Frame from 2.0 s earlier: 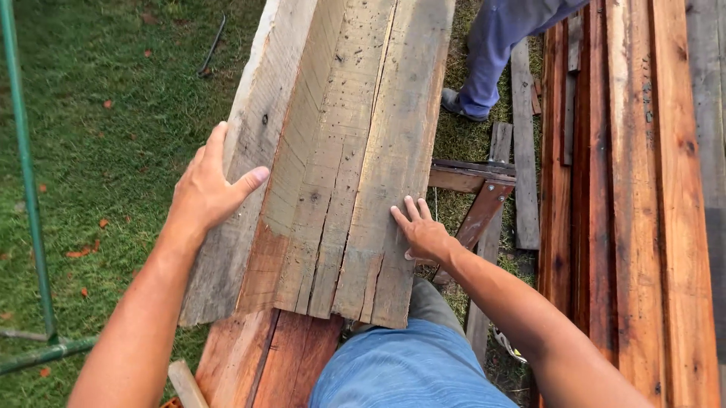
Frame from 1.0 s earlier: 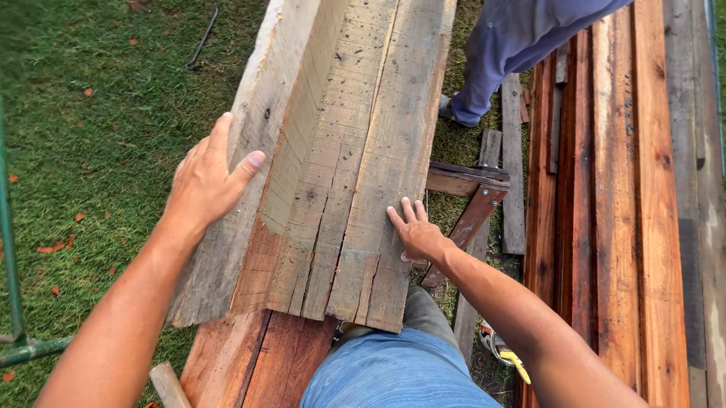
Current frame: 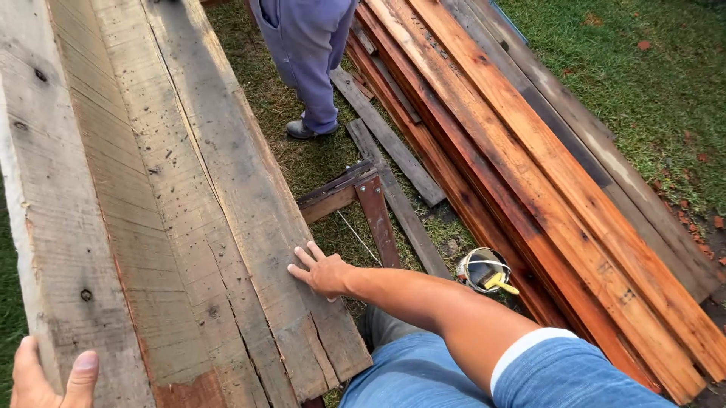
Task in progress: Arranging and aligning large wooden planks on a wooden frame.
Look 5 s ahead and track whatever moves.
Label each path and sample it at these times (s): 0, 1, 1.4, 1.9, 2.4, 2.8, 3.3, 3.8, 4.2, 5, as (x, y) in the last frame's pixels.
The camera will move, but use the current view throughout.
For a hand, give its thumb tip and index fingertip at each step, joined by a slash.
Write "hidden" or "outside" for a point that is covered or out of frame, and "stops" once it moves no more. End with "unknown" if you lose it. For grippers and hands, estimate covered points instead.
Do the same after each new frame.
long weathered grey and tan plank panel: (96, 215) (95, 321) stops

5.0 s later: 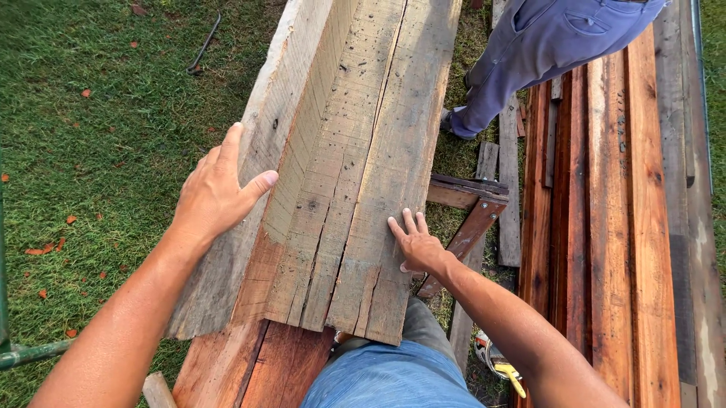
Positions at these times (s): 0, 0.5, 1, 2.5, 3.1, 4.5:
long weathered grey and tan plank panel: (282, 147) (293, 136) (285, 144) (296, 138) (296, 137) (288, 148)

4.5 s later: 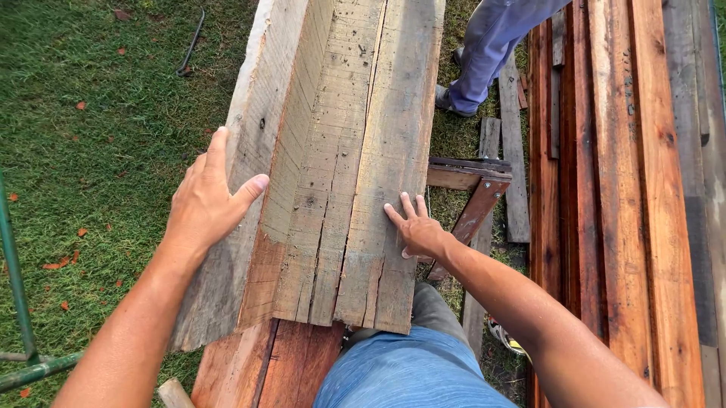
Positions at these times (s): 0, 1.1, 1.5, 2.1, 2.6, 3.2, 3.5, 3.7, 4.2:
long weathered grey and tan plank panel: (272, 147) (274, 145) (273, 144) (282, 130) (281, 131) (280, 144) stops

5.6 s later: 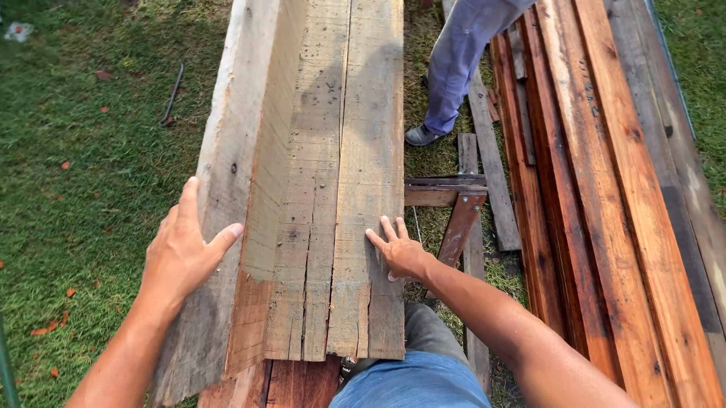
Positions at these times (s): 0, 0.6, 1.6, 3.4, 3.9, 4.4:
long weathered grey and tan plank panel: (250, 181) (250, 183) (251, 177) hidden hidden (229, 197)

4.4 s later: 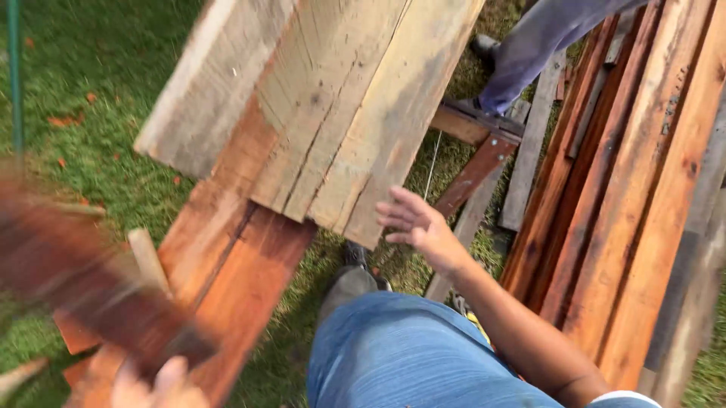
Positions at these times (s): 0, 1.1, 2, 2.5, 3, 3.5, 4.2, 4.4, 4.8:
long weathered grey and tan plank panel: (267, 62) (267, 62) (267, 62) (275, 61) (284, 60) (291, 60) (300, 58) (296, 63) (303, 70)
short reddish-brown wood block: hidden (526, 63) (519, 65) (526, 62) outside stops
right hand: (410, 229)/(395, 191) (559, 39)/(557, 47) (544, 40)/(549, 41) (552, 33)/(554, 35) (417, 112)/(426, 87) (387, 202)/(386, 146) stops

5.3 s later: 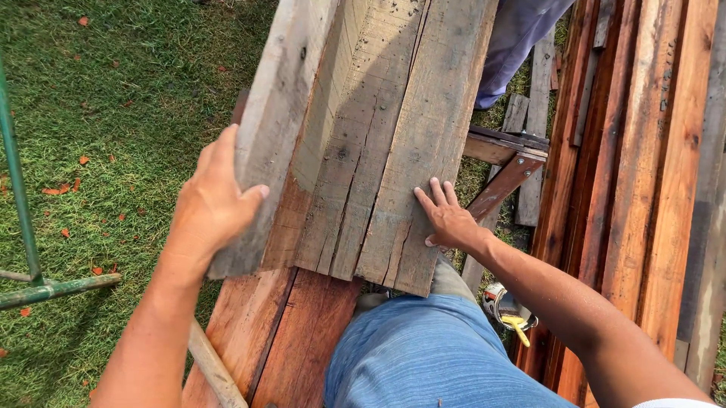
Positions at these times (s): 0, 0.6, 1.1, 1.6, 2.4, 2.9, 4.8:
long weathered grey and tan plank panel: (301, 113) (310, 108) (324, 89) (323, 84) (290, 102) (311, 81) (321, 47)
left hand: (268, 193)/(235, 126) (278, 198)/(245, 131) (269, 191)/(238, 126) (267, 189)/(237, 124) (269, 191)/(238, 125) (284, 200)/(251, 133) (327, 15)/outside

